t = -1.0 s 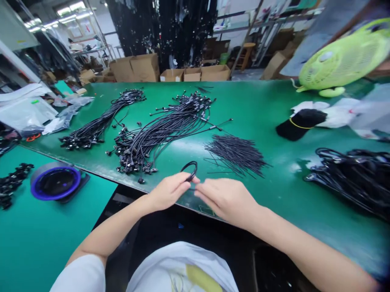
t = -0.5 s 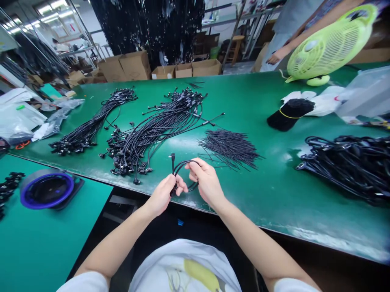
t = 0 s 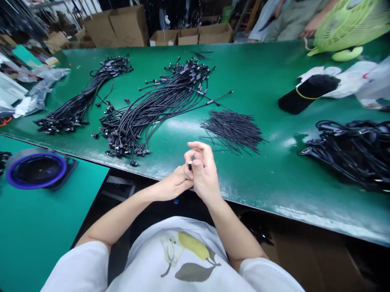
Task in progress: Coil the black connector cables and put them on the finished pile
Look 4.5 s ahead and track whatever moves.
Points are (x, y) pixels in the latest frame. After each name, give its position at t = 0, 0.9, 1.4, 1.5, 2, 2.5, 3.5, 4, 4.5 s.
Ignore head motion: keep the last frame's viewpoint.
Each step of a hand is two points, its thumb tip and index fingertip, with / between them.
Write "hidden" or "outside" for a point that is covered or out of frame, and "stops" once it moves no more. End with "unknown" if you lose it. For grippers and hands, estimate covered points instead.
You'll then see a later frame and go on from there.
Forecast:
black connector cable: (190, 167) (197, 166) (199, 166) (202, 162) (204, 157) (186, 185) (193, 155) (189, 171) (190, 155)
thin black twist tie: hidden hidden hidden hidden (197, 160) (196, 161) (193, 163) (191, 169) hidden
left hand: (199, 181)/(197, 185) (204, 186)/(197, 194) (200, 171)/(194, 181) (201, 164)/(196, 175) (206, 159)/(208, 157) (201, 176)/(202, 181) (184, 156)/(193, 174) (190, 162)/(195, 160) (198, 157)/(198, 156)

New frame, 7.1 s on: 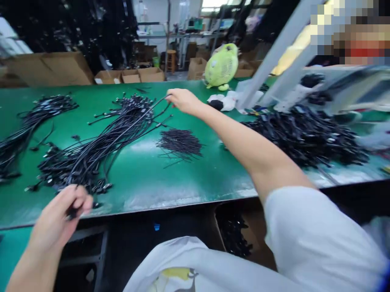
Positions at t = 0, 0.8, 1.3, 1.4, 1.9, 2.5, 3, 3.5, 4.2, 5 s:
black connector cable: (119, 140) (122, 176) (106, 171) (111, 176) (117, 173) (140, 183) (152, 199) (158, 193) (161, 198) (158, 189)
left hand: (79, 192)/(75, 207) (128, 193)/(137, 187) (79, 186)/(91, 174) (96, 184)/(104, 171) (106, 179)/(114, 173) (133, 184)/(142, 189) (156, 202)/(157, 215) (157, 194)/(166, 203) (162, 189)/(167, 201) (166, 204)/(167, 217)
right hand: (166, 97)/(169, 102) (145, 188)/(154, 185) (174, 173)/(170, 170) (173, 177)/(167, 175) (166, 181)/(165, 181) (143, 175)/(146, 179) (144, 189)/(146, 187) (149, 176)/(149, 165) (154, 159)/(156, 169) (170, 207)/(164, 200)

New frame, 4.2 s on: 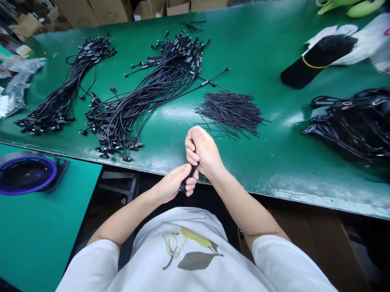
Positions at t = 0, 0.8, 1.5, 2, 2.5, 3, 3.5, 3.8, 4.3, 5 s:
black connector cable: (191, 173) (188, 161) (186, 154) (179, 150) (187, 147) (183, 167) (187, 161) (173, 148) (182, 149) (182, 152)
thin black twist tie: hidden hidden hidden (207, 130) (180, 151) hidden hidden hidden (187, 141) (186, 146)
left hand: (194, 163)/(196, 177) (193, 179)/(191, 191) (185, 158)/(185, 168) (180, 154)/(182, 160) (183, 155)/(189, 156) (180, 164)/(186, 174) (185, 166)/(187, 172) (172, 148)/(182, 144) (170, 155)/(187, 173) (176, 159)/(189, 147)
right hand: (193, 126)/(191, 139) (197, 183)/(192, 174) (206, 134)/(208, 136) (206, 136)/(207, 137) (191, 160)/(187, 159) (187, 177)/(184, 173) (190, 173)/(191, 170) (179, 147)/(181, 154) (185, 150)/(188, 157) (187, 147)/(187, 153)

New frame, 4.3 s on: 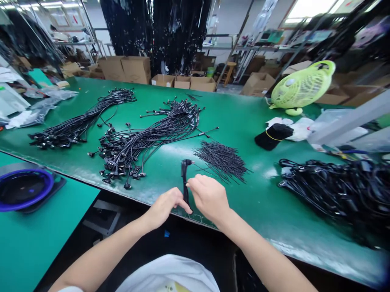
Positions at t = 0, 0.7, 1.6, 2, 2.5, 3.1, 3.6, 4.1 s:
black connector cable: (185, 183) (185, 186) (189, 180) (179, 183) (175, 180) (189, 211) (201, 230) (190, 235)
thin black twist tie: (191, 177) (189, 181) (182, 182) (180, 183) (175, 180) (186, 210) (198, 229) (189, 234)
left hand: (176, 187)/(187, 208) (181, 192)/(190, 183) (194, 183)/(196, 180) (172, 162)/(180, 169) (169, 162)/(174, 161) (177, 208)/(182, 204) (185, 223)/(184, 230) (179, 230)/(174, 238)
right hand: (189, 184)/(189, 192) (190, 183)/(188, 188) (193, 189)/(189, 182) (182, 198)/(181, 195) (176, 199)/(180, 196) (216, 238)/(208, 227) (247, 263)/(223, 244) (213, 237)/(205, 240)

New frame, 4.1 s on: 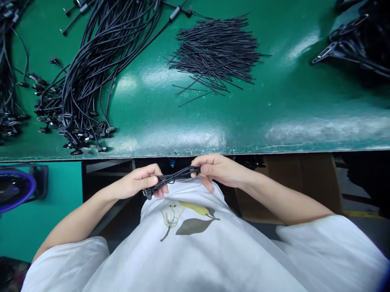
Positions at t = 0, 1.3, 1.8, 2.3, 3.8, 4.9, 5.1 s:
black connector cable: (174, 177) (175, 154) hidden hidden hidden hidden hidden
black connector cable: hidden hidden hidden hidden (59, 64) (139, 148) (142, 134)
left hand: (160, 178)/(159, 183) (175, 139)/(173, 121) (152, 138)/(153, 127) (72, 87)/(69, 83) (59, 128)/(78, 138) (125, 142)/(140, 136) (136, 147)/(149, 153)
right hand: (197, 173)/(193, 174) (175, 161)/(175, 146) unknown

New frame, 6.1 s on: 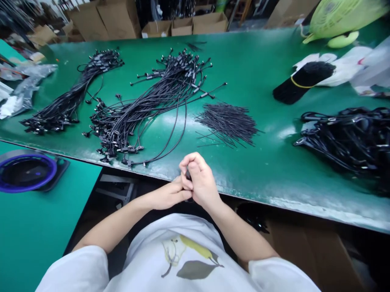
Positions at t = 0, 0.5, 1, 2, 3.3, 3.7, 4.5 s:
black connector cable: (188, 175) (192, 185) (171, 158) (194, 168) (199, 177) (200, 179) (200, 198)
left hand: (195, 192)/(192, 200) (192, 183)/(197, 197) (175, 155)/(177, 160) (203, 174)/(198, 184) (195, 178)/(190, 190) (199, 175)/(206, 189) (211, 191)/(212, 203)
right hand: (188, 158)/(185, 164) (196, 148)/(187, 162) (181, 174)/(175, 166) (190, 150)/(190, 154) (200, 155)/(197, 155) (202, 153)/(199, 153) (218, 159)/(214, 173)

